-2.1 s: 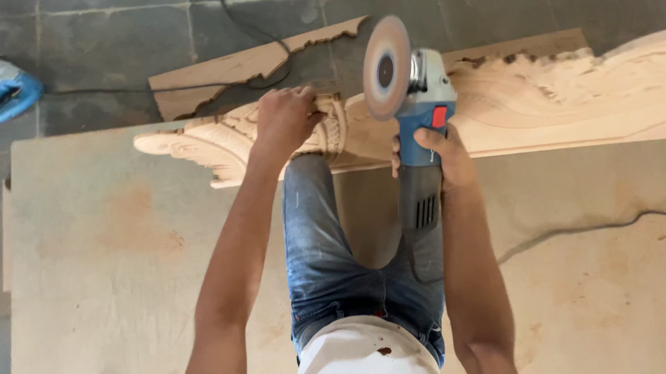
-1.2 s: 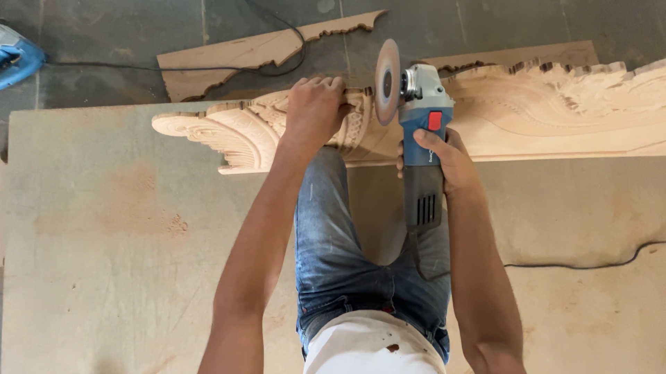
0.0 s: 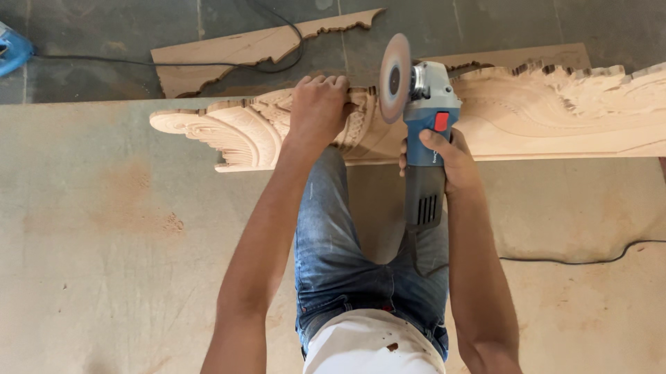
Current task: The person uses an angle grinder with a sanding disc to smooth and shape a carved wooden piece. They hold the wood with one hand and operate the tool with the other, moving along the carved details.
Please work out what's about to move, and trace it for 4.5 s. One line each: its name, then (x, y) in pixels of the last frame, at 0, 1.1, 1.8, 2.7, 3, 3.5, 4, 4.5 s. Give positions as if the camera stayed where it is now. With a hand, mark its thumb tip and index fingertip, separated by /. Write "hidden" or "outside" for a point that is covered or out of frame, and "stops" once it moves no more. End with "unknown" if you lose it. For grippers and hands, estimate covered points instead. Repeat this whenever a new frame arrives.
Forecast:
blue angle grinder with sanding disc: (427, 130) (427, 122) (425, 126) (427, 117) (437, 126) (426, 134) (425, 127) (465, 123)
long carved wooden panel: (493, 114) (491, 118) (490, 118) (488, 116) (486, 116) (482, 115) (480, 116) (508, 127)
right hand: (425, 135)/(416, 126) (424, 129)/(419, 117) (420, 131)/(415, 122) (422, 122)/(418, 110) (449, 122)/(422, 122) (425, 139)/(412, 133) (418, 138)/(412, 123) (470, 136)/(448, 112)

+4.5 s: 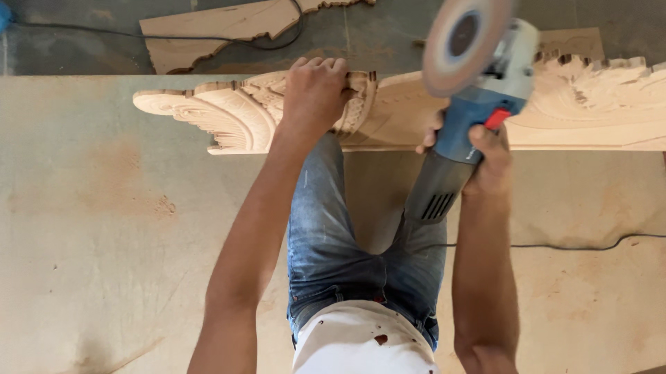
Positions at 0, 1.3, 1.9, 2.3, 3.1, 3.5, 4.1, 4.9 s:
blue angle grinder with sanding disc: (471, 117) (466, 48) (452, 48) (453, 51) (476, 42) (468, 44) (449, 57) (447, 61)
long carved wooden panel: (515, 123) (491, 119) (483, 119) (483, 120) (482, 120) (482, 118) (480, 122) (483, 124)
right hand: (477, 133)/(454, 105) (482, 98)/(507, 45) (471, 98)/(495, 44) (471, 103)/(492, 47) (483, 97)/(520, 55) (470, 103)/(508, 42) (467, 101)/(485, 49) (466, 99)/(471, 56)

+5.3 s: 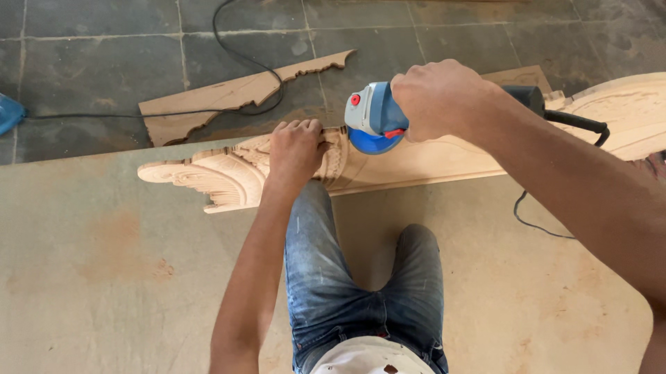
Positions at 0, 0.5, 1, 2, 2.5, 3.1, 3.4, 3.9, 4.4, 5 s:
blue angle grinder with sanding disc: (400, 107) (405, 105) (407, 107) (494, 104) (481, 194) (459, 200) (424, 160) (394, 149) (394, 144) (392, 144)
long carved wooden panel: (447, 153) (448, 153) (443, 154) (448, 152) (431, 141) (418, 145) (464, 143) (443, 145) stops
left hand: (327, 142)/(317, 136) (328, 142)/(317, 135) (328, 142)/(317, 135) (330, 141)/(319, 135) (324, 140)/(310, 125) (316, 123)/(295, 110) (313, 132)/(295, 118) (315, 141)/(291, 131) stops
right hand: (422, 134)/(416, 101) (428, 132)/(423, 100) (430, 135)/(427, 101) (480, 142)/(513, 99) (496, 204)/(466, 182) (498, 200)/(444, 196) (452, 160)/(409, 159) (387, 157)/(382, 137) (385, 151)/(382, 135) (384, 152)/(382, 136)

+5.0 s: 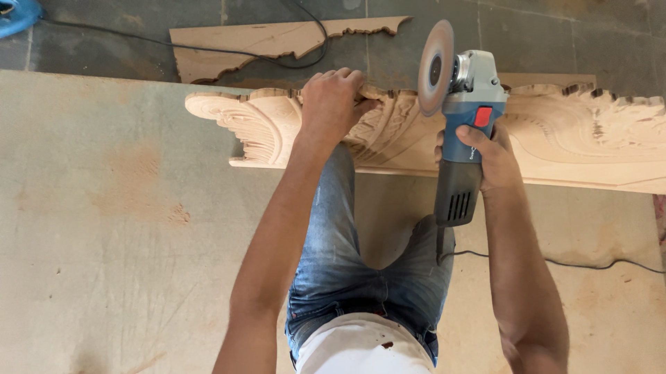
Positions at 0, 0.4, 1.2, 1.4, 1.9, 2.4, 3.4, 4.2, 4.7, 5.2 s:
blue angle grinder with sanding disc: (468, 126) (467, 126) (475, 122) (468, 126) (465, 126) (468, 116) (500, 57) (490, 61) (497, 64) (510, 61)
right hand: (461, 132)/(456, 115) (459, 131)/(456, 113) (477, 124)/(463, 111) (459, 137)/(456, 115) (452, 137)/(453, 116) (469, 111)/(473, 102) (516, 106)/(551, 51) (504, 113)/(531, 54) (516, 113)/(543, 63) (513, 114)/(553, 64)

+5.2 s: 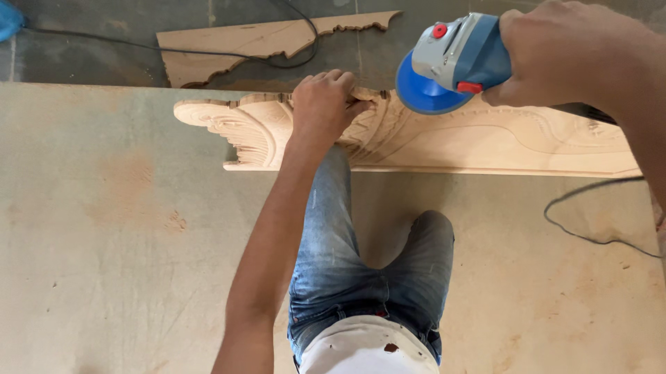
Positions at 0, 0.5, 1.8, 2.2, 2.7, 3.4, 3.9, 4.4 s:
blue angle grinder with sanding disc: (492, 52) (490, 52) (453, 133) (450, 129) (450, 129) (447, 129) stops
right hand: (497, 106)/(534, 54) (512, 98)/(537, 64) (449, 142)/(440, 118) (444, 137)/(437, 114) (443, 138)/(437, 115) (438, 138)/(436, 116) stops

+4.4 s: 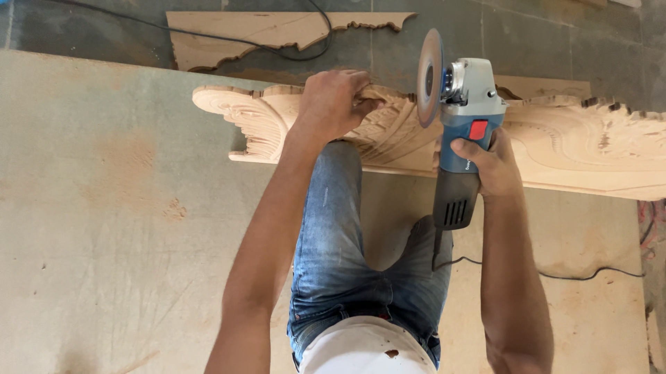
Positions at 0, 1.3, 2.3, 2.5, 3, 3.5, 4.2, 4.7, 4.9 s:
blue angle grinder with sanding disc: (465, 136) (457, 131) (454, 132) (454, 131) (448, 130) (468, 125) (456, 131) (443, 127) (429, 127)
left hand: (381, 105)/(363, 90) (380, 107)/(371, 77) (380, 107)/(364, 89) (380, 106)/(364, 89) (380, 108)/(367, 84) (379, 105)/(363, 87) (342, 110)/(322, 95) stops
right hand: (456, 144)/(453, 121) (446, 141)/(443, 120) (439, 142)/(439, 126) (439, 141)/(439, 126) (431, 139)/(436, 123) (481, 123)/(457, 112) (446, 144)/(443, 123) (422, 141)/(432, 115) (409, 143)/(419, 110)

